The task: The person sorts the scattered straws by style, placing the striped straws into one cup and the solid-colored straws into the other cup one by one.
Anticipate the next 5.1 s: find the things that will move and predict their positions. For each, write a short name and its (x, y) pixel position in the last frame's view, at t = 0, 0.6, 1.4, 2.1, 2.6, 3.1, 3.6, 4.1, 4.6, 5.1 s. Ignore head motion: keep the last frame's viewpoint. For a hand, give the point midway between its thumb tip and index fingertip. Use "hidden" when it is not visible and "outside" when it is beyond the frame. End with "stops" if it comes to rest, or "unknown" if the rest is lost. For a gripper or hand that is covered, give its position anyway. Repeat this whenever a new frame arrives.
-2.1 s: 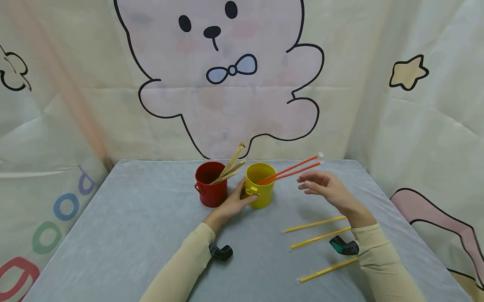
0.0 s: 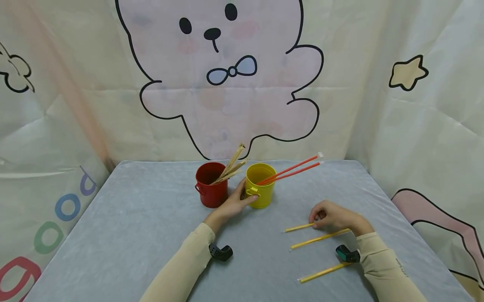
yellow wrapped straw: (322, 223) (322, 217) (320, 203) (314, 190) (317, 183) (328, 182) (333, 175) (320, 166) (306, 168) (295, 171)
right hand: (317, 227) (317, 221) (314, 203) (314, 192) (320, 189) (328, 183) (338, 175) (325, 163) (312, 164) (302, 170)

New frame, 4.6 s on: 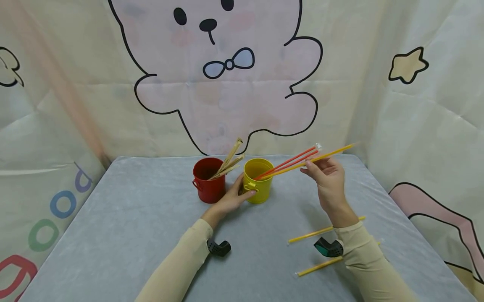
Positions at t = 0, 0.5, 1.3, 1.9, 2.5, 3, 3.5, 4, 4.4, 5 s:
yellow wrapped straw: (305, 164) (293, 167) (284, 166) stops
yellow wrapped straw: (327, 230) (327, 230) (327, 230) (327, 230) (327, 230) (327, 230) (328, 229) (329, 230) (326, 222) (320, 197)
right hand: (310, 160) (300, 165) (292, 175) (305, 196) (313, 222) (313, 232) (314, 234) (316, 237) (316, 229) (319, 196)

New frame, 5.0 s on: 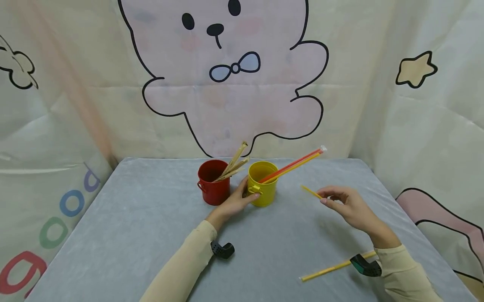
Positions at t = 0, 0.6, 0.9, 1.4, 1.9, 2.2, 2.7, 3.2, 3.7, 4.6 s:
yellow wrapped straw: (325, 201) (313, 180) (306, 176) (304, 172) (319, 164) (323, 161) (320, 161) (310, 162) (301, 165) (289, 172)
right hand: (324, 200) (316, 177) (312, 170) (315, 165) (334, 155) (342, 152) (341, 152) (330, 156) (317, 160) (295, 172)

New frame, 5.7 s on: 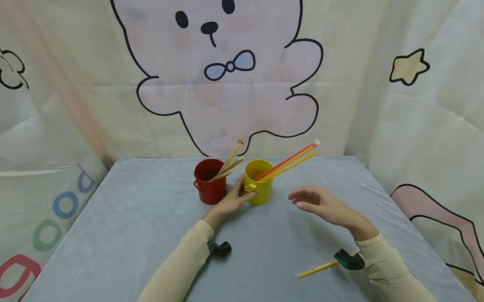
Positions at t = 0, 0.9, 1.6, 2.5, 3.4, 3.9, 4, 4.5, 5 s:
yellow wrapped straw: (337, 262) (337, 262) (339, 261) (337, 247) (322, 203) (319, 189) (318, 186) (315, 175) (309, 165)
right hand: (298, 202) (322, 248) (334, 261) (333, 251) (323, 199) (319, 185) (319, 183) (318, 169) (311, 161)

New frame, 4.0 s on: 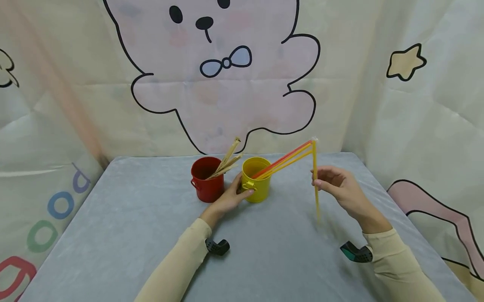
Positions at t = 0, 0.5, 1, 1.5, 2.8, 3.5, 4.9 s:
yellow wrapped straw: (316, 184) (312, 172) (306, 163) (300, 156) (313, 148) (295, 156) (281, 162)
right hand: (317, 180) (316, 166) (309, 158) (303, 153) (320, 145) (302, 153) (281, 165)

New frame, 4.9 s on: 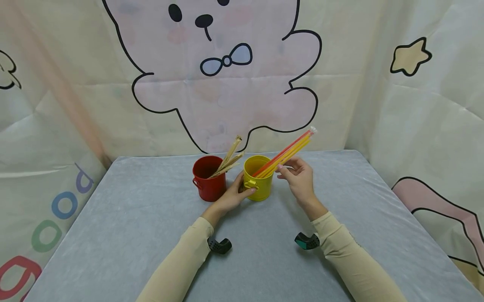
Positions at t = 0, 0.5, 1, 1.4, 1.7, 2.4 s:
left hand: (255, 178) (255, 178) (255, 178) (253, 178) (252, 179) (245, 193)
right hand: (283, 164) (291, 160) (302, 157) (306, 155) (312, 152) (297, 168)

